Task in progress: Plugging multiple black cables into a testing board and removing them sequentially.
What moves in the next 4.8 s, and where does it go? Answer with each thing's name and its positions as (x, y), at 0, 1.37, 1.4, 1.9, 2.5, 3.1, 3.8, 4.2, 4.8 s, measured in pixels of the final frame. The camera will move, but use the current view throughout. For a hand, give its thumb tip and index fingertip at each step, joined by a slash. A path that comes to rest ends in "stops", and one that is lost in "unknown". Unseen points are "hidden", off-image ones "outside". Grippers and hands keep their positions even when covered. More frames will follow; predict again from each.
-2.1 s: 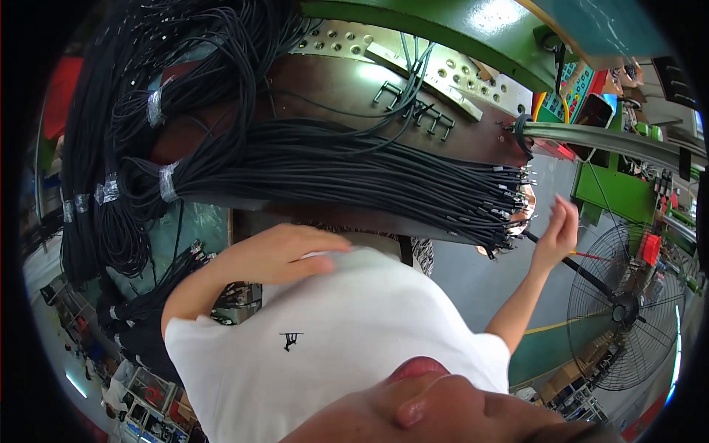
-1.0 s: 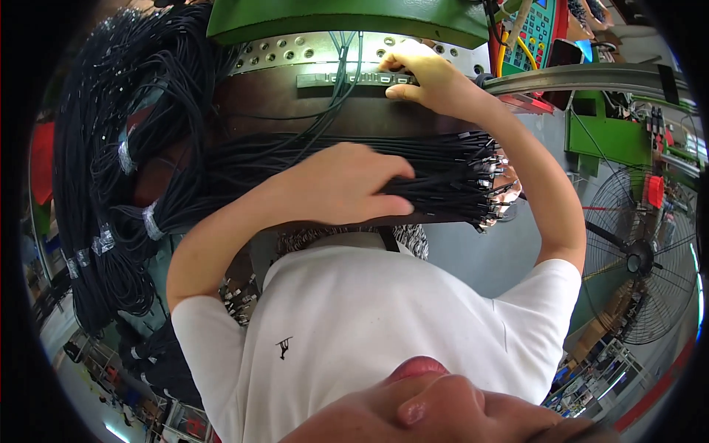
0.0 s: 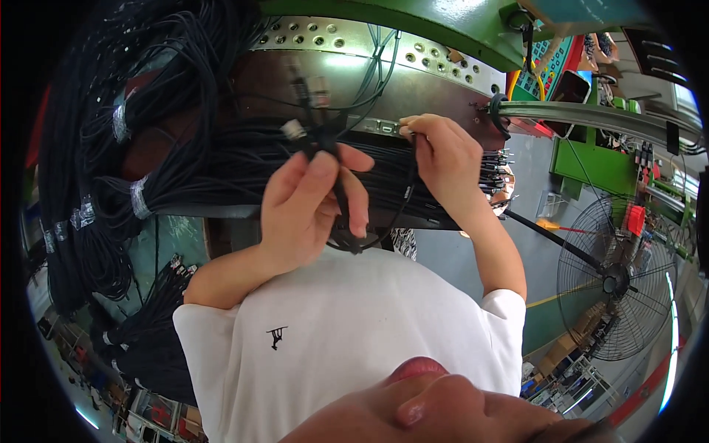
slotted metal fixture bar: (388, 127) (404, 134) (404, 134) (414, 136) (412, 137) (420, 138) (413, 132) stops
small bunch of black cables: (372, 80) (372, 80) (372, 80) (372, 80) (372, 80) (372, 80) (386, 70) (376, 89) hidden
small bunch of black cables: (332, 172) (409, 168) (412, 165) (393, 193) (409, 191) (426, 194) (417, 186) stops
left hand: (322, 163)/(364, 164) (412, 175)/(424, 193) (412, 171)/(423, 189) (400, 172)/(415, 183) (395, 149)/(409, 172) (396, 154)/(392, 153) (405, 18)/(424, 38) (393, 43)/(411, 62) (89, 78)/(101, 87)
right hand: (417, 136)/(415, 127) (436, 122)/(422, 114) (433, 126)/(419, 121) (454, 137)/(454, 124) (443, 165)/(436, 149) (453, 153)/(458, 148) outside/(449, 1) (465, 10)/outside (430, 96)/(441, 74)

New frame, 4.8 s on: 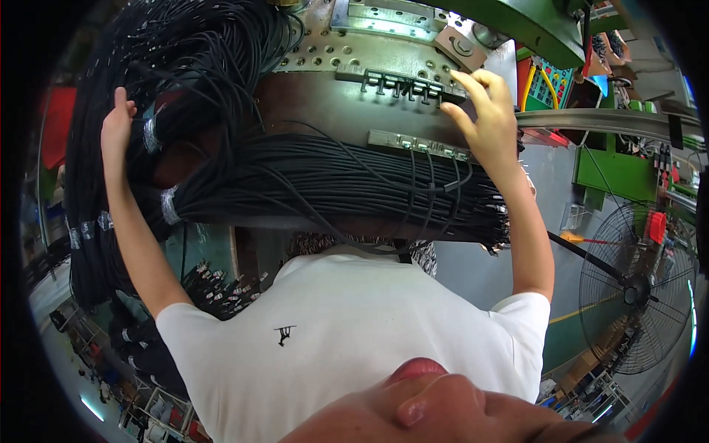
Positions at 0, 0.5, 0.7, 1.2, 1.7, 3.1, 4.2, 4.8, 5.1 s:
slotted metal fixture bar: (421, 145) (394, 26) hidden hidden hidden hidden hidden hidden hidden
small bunch of black cables: (429, 199) (416, 128) (394, 56) (398, 79) (400, 76) (391, 87) stops
left hand: (125, 83)/(136, 93) (422, 93)/(444, 120) (407, 17)/(425, 34) (378, 12)/(376, 15) (382, 21)/(382, 17) (355, 26)/(354, 17) (276, 218)/(272, 198) (306, 257)/(312, 239) (427, 221)/(433, 171)
right hand: (444, 111)/(454, 90) (432, 39)/(430, 32) (437, 19)/(437, 14) (440, 36)/(425, 19) (437, 39)/(435, 31) (436, 36)/(441, 30) (459, 230)/(469, 216) (509, 221)/(519, 210) (447, 122)/(453, 85)

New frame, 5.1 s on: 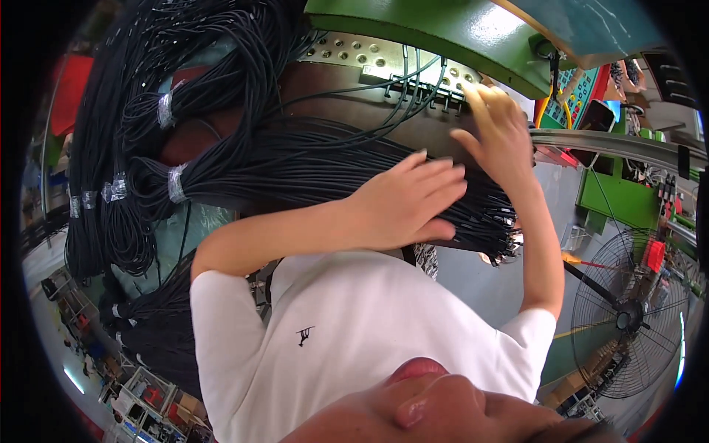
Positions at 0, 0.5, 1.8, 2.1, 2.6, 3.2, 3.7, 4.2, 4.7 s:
slotted metal fixture bar: (419, 85) (438, 123) (430, 132) (428, 153) (428, 153) (417, 146) (428, 149) (435, 157) (437, 154)
small bunch of black cables: hidden hidden (489, 220) (433, 204) (415, 196) (403, 191) (409, 199) (415, 209) (431, 204)
left hand: (439, 227)/(449, 179) (393, 116)/(387, 111) (495, 228)/(485, 240) (436, 213)/(440, 218) (418, 184)/(429, 203) (395, 163)/(412, 181) (404, 175)/(419, 197) (410, 202)/(421, 202) (433, 169)/(440, 191)
right hand: (465, 130)/(475, 94) (461, 103)/(468, 106) (463, 129)/(453, 116) (491, 141)/(471, 117) (447, 180)/(446, 163) (427, 174)/(419, 155) (439, 160)/(441, 152) (473, 171)/(472, 163) (468, 169)/(471, 158)

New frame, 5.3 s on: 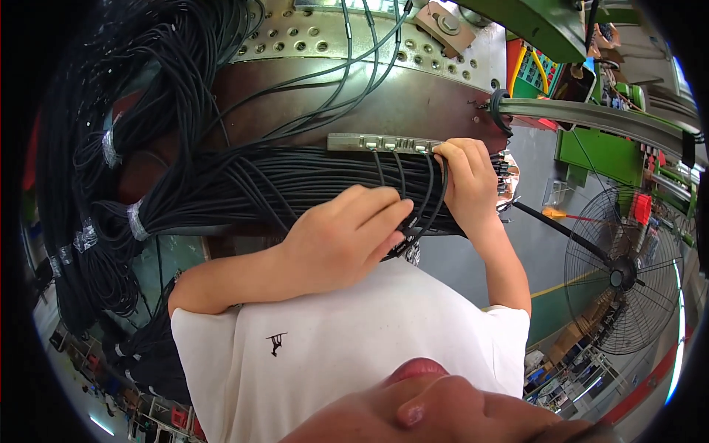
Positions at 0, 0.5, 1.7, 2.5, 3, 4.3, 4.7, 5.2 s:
black branched plastic runner: hidden hidden (351, 104) (351, 104) (351, 104) (351, 104) (351, 104) (374, 100)
small bunch of black cables: (361, 73) (395, 43) hidden hidden hidden hidden hidden hidden
small bunch of black cables: (412, 202) (416, 203) (416, 203) (356, 42) (380, 63) (367, 74) stops
left hand: (387, 232)/(405, 203) outside/(414, 20) (327, 161)/(326, 181) outside/(382, 8) outside/(328, 0) (247, 219)/(239, 197) (264, 233)/(255, 213) (382, 188)/(368, 136)
right hand: (445, 158)/(443, 148) outside (404, 152)/(400, 133) outside (406, 8)/(415, 1) (436, 212)/(444, 196) (469, 210)/(473, 201) (398, 110)/(410, 95)

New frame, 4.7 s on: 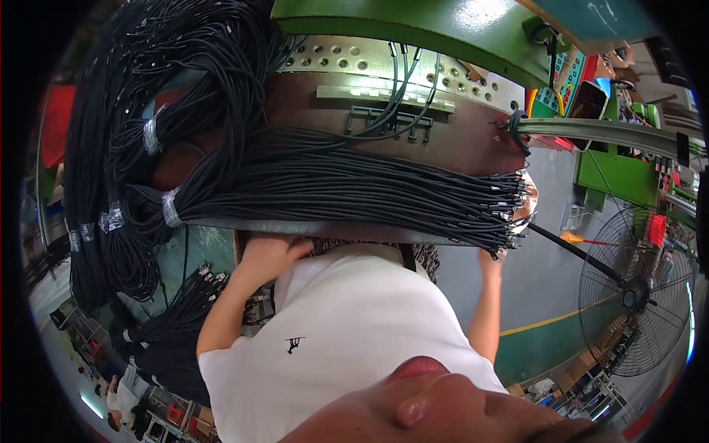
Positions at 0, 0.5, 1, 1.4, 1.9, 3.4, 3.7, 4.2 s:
slotted metal fixture bar: (387, 97) (387, 97) (387, 97) (399, 118) (410, 142) (389, 159) (389, 153) (391, 152)
black branched plastic runner: (390, 121) (407, 119) hidden hidden hidden hidden hidden hidden
small bunch of black cables: hidden hidden hidden hidden (444, 224) (372, 212) (371, 206) (375, 206)
left hand: (294, 236)/(287, 216) (410, 199)/(400, 151) (344, 166)/(348, 151) (358, 191)/(353, 169) (452, 241)/(456, 257) (363, 192)/(379, 214) (360, 183)/(377, 205) (367, 187)/(382, 210)
right hand: (489, 229)/(492, 221) (427, 129)/(438, 116) (529, 166)/(536, 142) (435, 127)/(435, 112) (449, 146)/(434, 132) (400, 164)/(399, 157) (403, 152)/(397, 149) (400, 159)/(399, 151)

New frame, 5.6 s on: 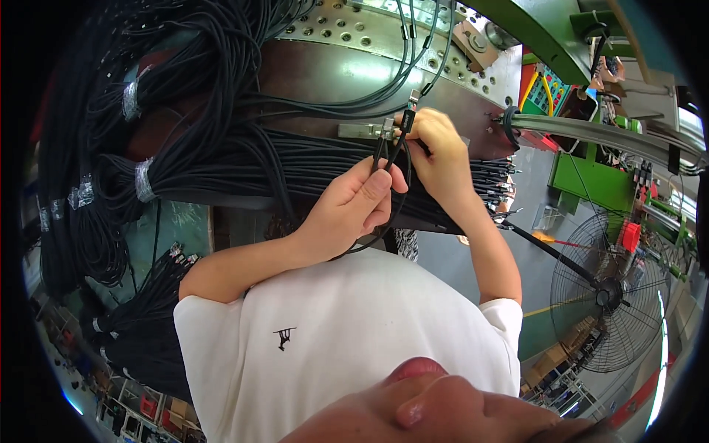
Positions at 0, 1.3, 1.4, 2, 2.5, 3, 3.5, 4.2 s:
small bunch of black cables: (408, 69) (408, 69) (408, 69) (408, 69) (413, 52) (409, 61) (103, 78) hidden
small bunch of black cables: (388, 183) (401, 194) (403, 196) (420, 176) (405, 195) stops
left hand: (386, 171)/(400, 194) (382, 129)/(404, 154) (386, 141)/(402, 168) (435, 242)/(440, 186) (430, 11)/(442, 32) (417, 16)/(431, 35) unknown
right hand: (406, 141)/(406, 133) (433, 141)/(432, 132) (440, 146)/(437, 135) (442, 148)/(449, 141) (472, 32)/(479, 24) (460, 15)/(463, 0) (443, 91)/(451, 82) (428, 139)/(428, 129)

